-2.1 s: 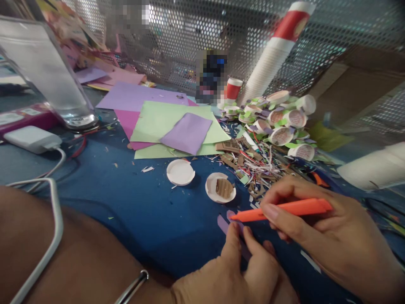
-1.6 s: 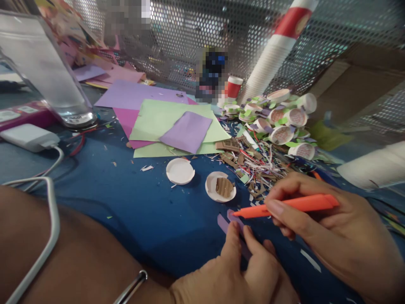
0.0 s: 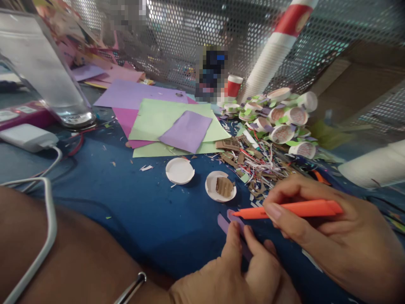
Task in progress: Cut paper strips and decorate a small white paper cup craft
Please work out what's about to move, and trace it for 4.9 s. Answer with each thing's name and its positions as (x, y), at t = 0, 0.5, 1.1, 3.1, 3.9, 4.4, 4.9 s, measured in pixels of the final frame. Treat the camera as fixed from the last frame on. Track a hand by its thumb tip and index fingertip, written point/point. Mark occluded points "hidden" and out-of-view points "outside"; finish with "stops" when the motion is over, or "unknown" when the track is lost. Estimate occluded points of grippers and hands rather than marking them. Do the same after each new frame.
orange marker pen: (288, 210) (292, 211) (290, 213) (299, 220) (280, 227) (278, 220) (282, 224)
left hand: (264, 274)/(281, 257) (255, 272)/(283, 264) (272, 291)/(283, 267) (250, 268)/(269, 258) (265, 270)/(291, 258) (252, 262)/(289, 256) (256, 265)/(287, 255)
right hand: (266, 200)/(272, 215) (268, 202)/(273, 217) (265, 202)/(272, 220) (268, 206)/(269, 220) (254, 215)/(250, 226) (252, 209)/(253, 222) (257, 209)/(254, 223)

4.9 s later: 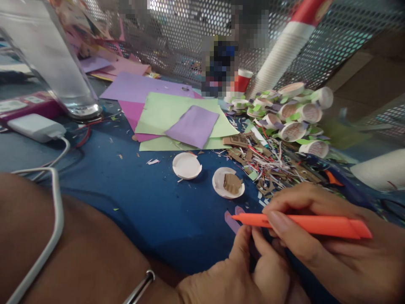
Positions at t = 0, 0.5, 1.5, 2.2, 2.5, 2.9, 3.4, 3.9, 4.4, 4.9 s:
orange marker pen: (301, 224) (299, 220) (298, 224) (314, 213) (331, 198) (302, 220) (299, 229) (288, 226) (301, 228) (301, 228)
purple paper strip: (240, 212) (241, 211) (243, 212) (246, 217) (242, 213) (242, 212) (245, 218) (248, 227) stops
left hand: (267, 265)/(300, 257) (266, 265)/(300, 262) (251, 272)/(284, 271) (268, 273)/(290, 262) outside/(291, 279) outside/(299, 279) outside/(295, 277) (252, 191)/(257, 189) (285, 126)/(277, 135) (263, 232)/(266, 223)
right hand: (272, 207)/(268, 222) (266, 205)/(266, 219) (267, 209)/(263, 222) (281, 195)/(276, 207) (301, 184)/(295, 189) (282, 210)/(269, 205) (280, 227)/(259, 204) (279, 247)/(267, 212) (261, 268)/(256, 255) (287, 283)/(257, 265)

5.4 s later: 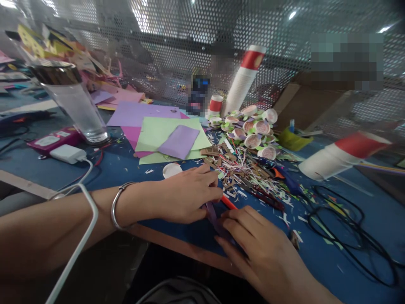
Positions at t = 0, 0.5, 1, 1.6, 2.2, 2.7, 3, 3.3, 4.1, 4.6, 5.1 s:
purple paper strip: (211, 212) (218, 209) (224, 173) (228, 167) (224, 169) (224, 165) (227, 170) (231, 174) (223, 174) (228, 197) (230, 196)
dark-handled scissors: (264, 197) (264, 197) (267, 195) (264, 200) (250, 187) (248, 189) (246, 187) (246, 188) (257, 193) (256, 199) (254, 199)
left hand: (206, 207)/(212, 206) (204, 206)/(208, 211) (227, 175)/(221, 168) (226, 177)/(226, 166) (227, 178)/(229, 160) (224, 175)/(228, 157) (226, 180)/(235, 159) (226, 182)/(241, 163) (226, 176)/(235, 165) (222, 194)/(246, 194) (223, 188)/(241, 183)
right hand: (224, 232)/(219, 232) (236, 223)/(228, 221) (263, 199)/(262, 203) (260, 196)/(261, 201) (245, 177)/(240, 177) (241, 182)/(237, 186) (242, 180)/(239, 190) (241, 184)/(240, 198) (246, 194)/(247, 196) (246, 199)/(249, 199) (251, 202)/(251, 200)

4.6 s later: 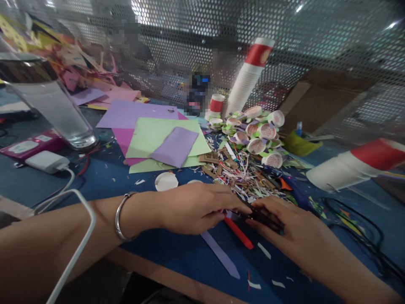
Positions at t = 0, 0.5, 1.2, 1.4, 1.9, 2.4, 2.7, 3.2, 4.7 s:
dark-handled scissors: (261, 217) (259, 216) (252, 212) (258, 212) (264, 223) stops
small brown cardboard piece: hidden hidden (199, 192) (202, 192) (212, 155) (213, 158) (214, 158) (214, 158) (221, 179)
blue hot glue gun: (292, 186) (292, 186) (292, 186) (292, 186) (293, 180) (297, 182) (316, 171) (331, 160) (291, 190)
left hand: (222, 214)/(251, 215) (223, 207)/(245, 201) (198, 196)/(193, 188) (198, 194)/(196, 188) (213, 159)/(210, 160) (213, 161)/(209, 163) (212, 161)/(208, 163) (213, 161)/(208, 164) (222, 189)/(215, 179)
right hand: (250, 217)/(253, 216) (255, 220)/(255, 216) (252, 204)/(245, 208) (253, 203)/(247, 207) (290, 185)/(294, 190) (294, 182)/(294, 184) (308, 173)/(313, 182) (311, 175)/(315, 182) (266, 198)/(267, 215)

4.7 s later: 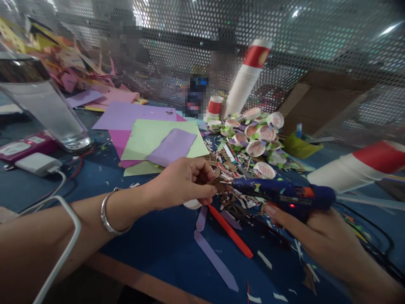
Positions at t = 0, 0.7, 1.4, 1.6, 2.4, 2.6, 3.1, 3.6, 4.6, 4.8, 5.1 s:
purple paper strip: (232, 220) (232, 220) (232, 220) (232, 220) (232, 220) (232, 220) (232, 220) (232, 220) (235, 215) (235, 214) (237, 212)
small brown cardboard piece: (218, 183) (218, 185) (217, 184) (217, 184) (217, 178) (215, 177) (214, 171) (217, 177) (222, 187) (221, 188) (220, 196)
blue hot glue gun: (291, 195) (289, 197) (293, 197) (293, 195) (301, 185) (304, 183) (280, 189) (265, 200) stops
left hand: (219, 193)/(212, 183) (220, 194)/(212, 184) (218, 193)/(211, 182) (217, 193)/(209, 182) (221, 185)/(208, 177) (217, 180)/(211, 179) (212, 175)/(214, 174) (214, 179)/(215, 177) (217, 190)/(219, 190) (217, 191)/(219, 192) (222, 199)/(223, 198)
right hand: (265, 203)/(267, 221) (265, 204)/(271, 225) (267, 205)/(272, 223) (268, 204)/(277, 226) (273, 195)/(288, 219) (274, 193)/(292, 219) (267, 191)/(288, 217) (257, 204)/(264, 210) (234, 223)/(233, 221) (235, 224)/(235, 226) (238, 217)/(241, 217)

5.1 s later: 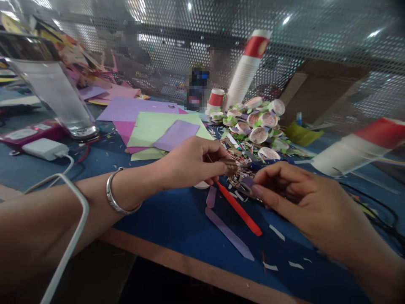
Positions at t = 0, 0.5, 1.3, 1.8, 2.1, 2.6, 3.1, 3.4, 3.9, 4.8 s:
purple paper strip: (247, 183) (243, 185) (242, 186) hidden hidden hidden hidden hidden (248, 184) (252, 196)
small brown cardboard piece: (231, 168) (233, 176) (235, 181) (236, 182) (237, 182) (240, 179) (242, 184) (242, 185) (242, 180) (243, 191)
left hand: (233, 170)/(233, 170) (235, 182)/(240, 182) (242, 192)/(239, 186) (244, 193)/(239, 188) (246, 195)/(240, 189) (245, 189)/(239, 182) (253, 195)/(240, 185) (251, 197)/(243, 188) (250, 192)/(243, 182) (241, 195)/(245, 189)
right hand: (250, 187)/(252, 189) (243, 184)/(248, 191) (242, 186)/(246, 193) (242, 190)/(242, 195) (242, 189)/(243, 197) (246, 189)/(245, 195) (245, 190)/(247, 198) (247, 189)/(248, 200) (246, 186)/(247, 194) (250, 183)/(249, 198)

